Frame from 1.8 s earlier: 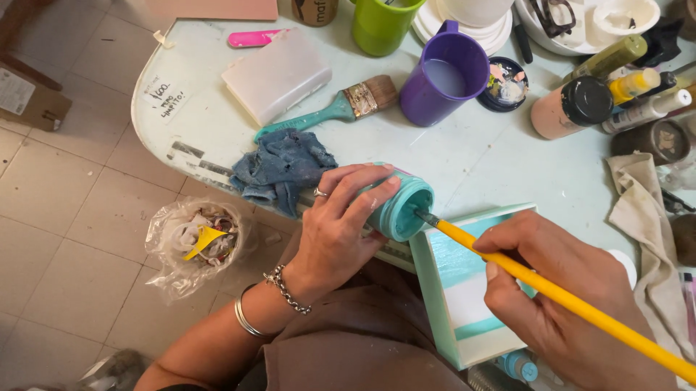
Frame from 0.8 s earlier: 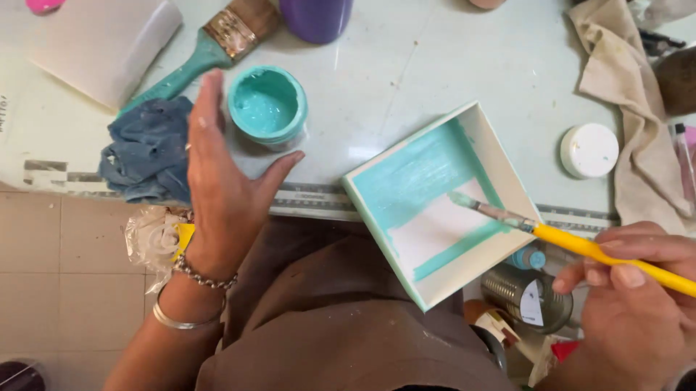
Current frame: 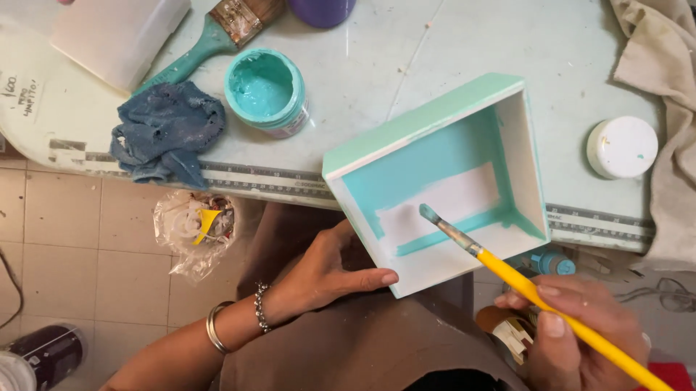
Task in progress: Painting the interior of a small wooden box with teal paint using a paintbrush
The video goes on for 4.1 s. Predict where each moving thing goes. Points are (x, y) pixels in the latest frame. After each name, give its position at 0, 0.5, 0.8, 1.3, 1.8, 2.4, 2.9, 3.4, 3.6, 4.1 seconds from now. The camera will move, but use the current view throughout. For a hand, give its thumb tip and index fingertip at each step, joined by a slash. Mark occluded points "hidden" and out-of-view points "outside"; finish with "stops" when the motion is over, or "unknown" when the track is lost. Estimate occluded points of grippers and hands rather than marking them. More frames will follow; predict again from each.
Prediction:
yellow-handled paintbrush: (544, 301) (496, 298) (484, 304) (543, 283) (381, 95) (531, 276) (508, 282) (500, 246) (498, 229) (480, 228)
small teal and white wooden box: (440, 185) (438, 182) (439, 180) (442, 182) (433, 197) (441, 182) (441, 180) stops
left hand: (391, 275)/(394, 222) (376, 269)/(390, 229) (373, 267)/(390, 230) (370, 268)/(389, 229) (346, 275)/(380, 221) (365, 265)/(385, 230) (374, 266)/(391, 235) stops
right hand: (548, 311)/(544, 293) (501, 317)/(498, 295) (502, 323)/(499, 307) (594, 308)/(576, 296) (366, 94)/(376, 79) (608, 277)/(597, 291) (495, 275)/(494, 265) (473, 243)/(470, 241) (454, 235)/(453, 234) (461, 225)/(460, 220)

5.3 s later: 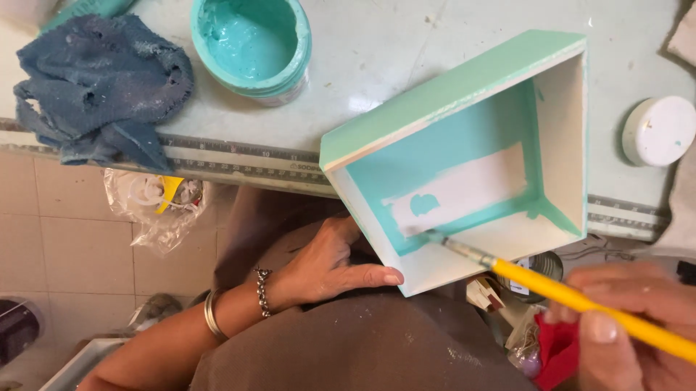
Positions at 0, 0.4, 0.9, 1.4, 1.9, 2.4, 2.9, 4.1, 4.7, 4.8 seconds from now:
yellow-handled paintbrush: (562, 294) (499, 301) (548, 261) (499, 290) (525, 258) (506, 262) (511, 277) (517, 278) (526, 278) (504, 288)
right hand: (581, 305)/(568, 294) (514, 323)/(508, 299) (550, 302)/(566, 296) (507, 301)/(507, 282) (519, 283)/(539, 282) (510, 287)/(528, 275) (528, 297)/(540, 281) (521, 272)/(522, 266) (539, 287)/(522, 288) (512, 290)/(510, 278)

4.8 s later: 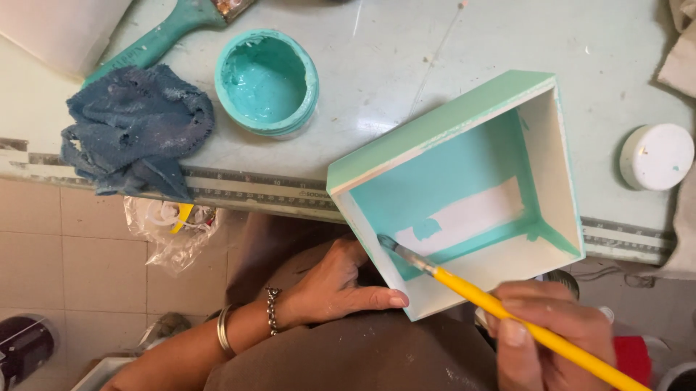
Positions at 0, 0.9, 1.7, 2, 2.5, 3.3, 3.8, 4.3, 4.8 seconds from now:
yellow-handled paintbrush: (506, 314) (541, 301) (481, 216) (464, 211) (352, 243) (506, 219) (604, 302) (618, 310) (590, 308)
open jar of teal paint: (268, 84) (268, 84) (280, 113) (284, 122) (284, 120) (275, 115) (262, 99) stops
left hand: (402, 297)/(411, 265) (409, 291)/(424, 261) (302, 144)/(196, 68) (298, 148)/(204, 90) (297, 153)/(210, 89) (302, 148)/(193, 75) (390, 306)/(397, 251) (408, 301)/(414, 265) (406, 302)/(409, 266)
right hand: (513, 316)/(511, 304) (547, 303)/(533, 304) (473, 210)/(471, 195) (377, 177)/(394, 157) (325, 231)/(322, 206) (577, 259)/(565, 218) (663, 325)/(661, 313) (611, 316)/(599, 315) (578, 327)/(582, 327)

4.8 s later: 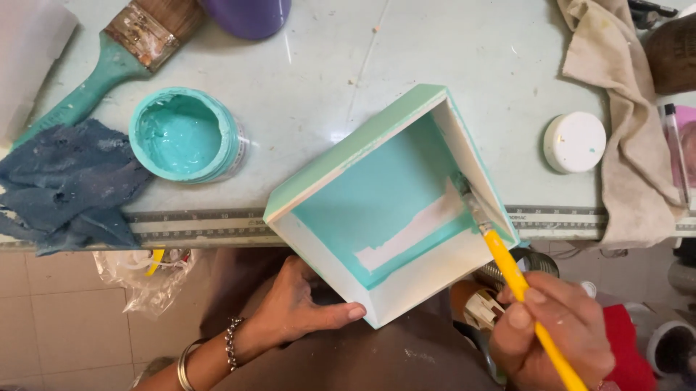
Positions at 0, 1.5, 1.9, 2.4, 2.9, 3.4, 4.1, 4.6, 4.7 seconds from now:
yellow-handled paintbrush: (520, 286) (470, 301) (516, 288) (520, 290) (499, 288) (468, 303) (547, 282) (542, 290) (552, 282)
left hand: (360, 308)/(363, 272) (362, 306)/(366, 267) (362, 306)/(364, 254) (362, 306)/(362, 253) (363, 306)/(365, 266) stops
right hand: (510, 305)/(518, 305) (473, 318)/(475, 308) (513, 303)/(525, 298) (532, 311)/(543, 309) (495, 307)/(511, 300) (479, 323)/(489, 313) (571, 289)/(581, 289) (541, 281)/(557, 283) (553, 278)/(565, 279)

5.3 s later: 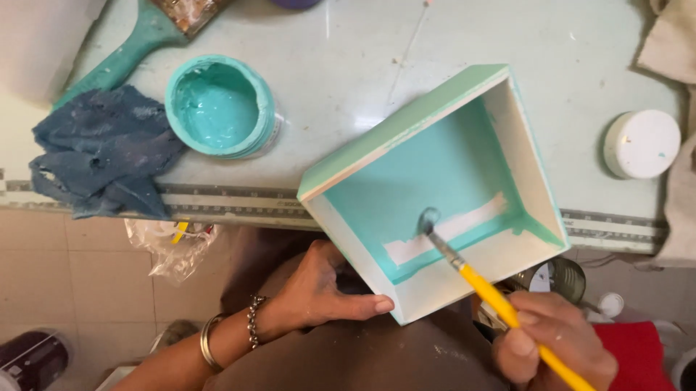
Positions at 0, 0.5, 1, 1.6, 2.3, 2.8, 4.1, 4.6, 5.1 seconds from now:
yellow-handled paintbrush: (503, 307) (515, 306) (521, 312) (537, 299) (461, 327) (474, 331) (515, 261) (466, 240) (392, 259)
small teal and white wooden box: (434, 195) (436, 195) (437, 195) (438, 195) (441, 194) (437, 196) (434, 206) (439, 211) (439, 211)
open jar of teal paint: (222, 106) (222, 106) (222, 106) (222, 106) (222, 106) (222, 106) (222, 106) (222, 106) (211, 192)
left hand: (389, 303)/(395, 270) (387, 304)/(394, 271) (385, 305)/(389, 274) (385, 305)/(393, 273) (385, 307)/(387, 277) (383, 308)/(386, 275) (376, 325)/(388, 282) (275, 167)/(133, 87) (252, 202)/(99, 164)
right hand: (514, 321)/(521, 312) (528, 309)/(529, 298) (539, 326)/(535, 311) (562, 309)/(552, 322) (480, 341)/(471, 331) (490, 337)/(478, 321) (542, 271)/(527, 252) (513, 281)/(496, 292) (444, 286)/(413, 285)

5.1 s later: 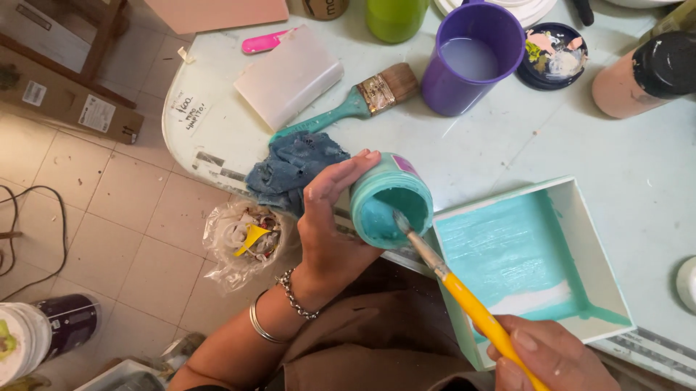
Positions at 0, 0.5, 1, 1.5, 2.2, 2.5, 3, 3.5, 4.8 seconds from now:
yellow-handled paintbrush: (470, 304) (459, 316) (483, 311) (486, 326) (514, 322) (513, 324) (604, 327) outside outside
open jar of teal paint: (391, 202) (400, 216) (402, 221) (403, 224) (408, 224) (411, 225) (395, 175) (384, 154) (384, 154)
left hand: (409, 217)/(352, 167) (417, 239)/(361, 182) (419, 242)/(363, 184) (421, 249)/(364, 186) (419, 241)/(369, 189) (420, 240)/(374, 191) (418, 206)/(368, 142) (417, 304)/(405, 279) (464, 348)/(464, 323)
right hand: (516, 335)/(482, 333) (466, 332)/(475, 309) (486, 331)/(496, 302) (493, 333)/(499, 312) (522, 336)/(529, 318) (512, 328)/(518, 312) outside/(684, 352) outside/(609, 390) outside

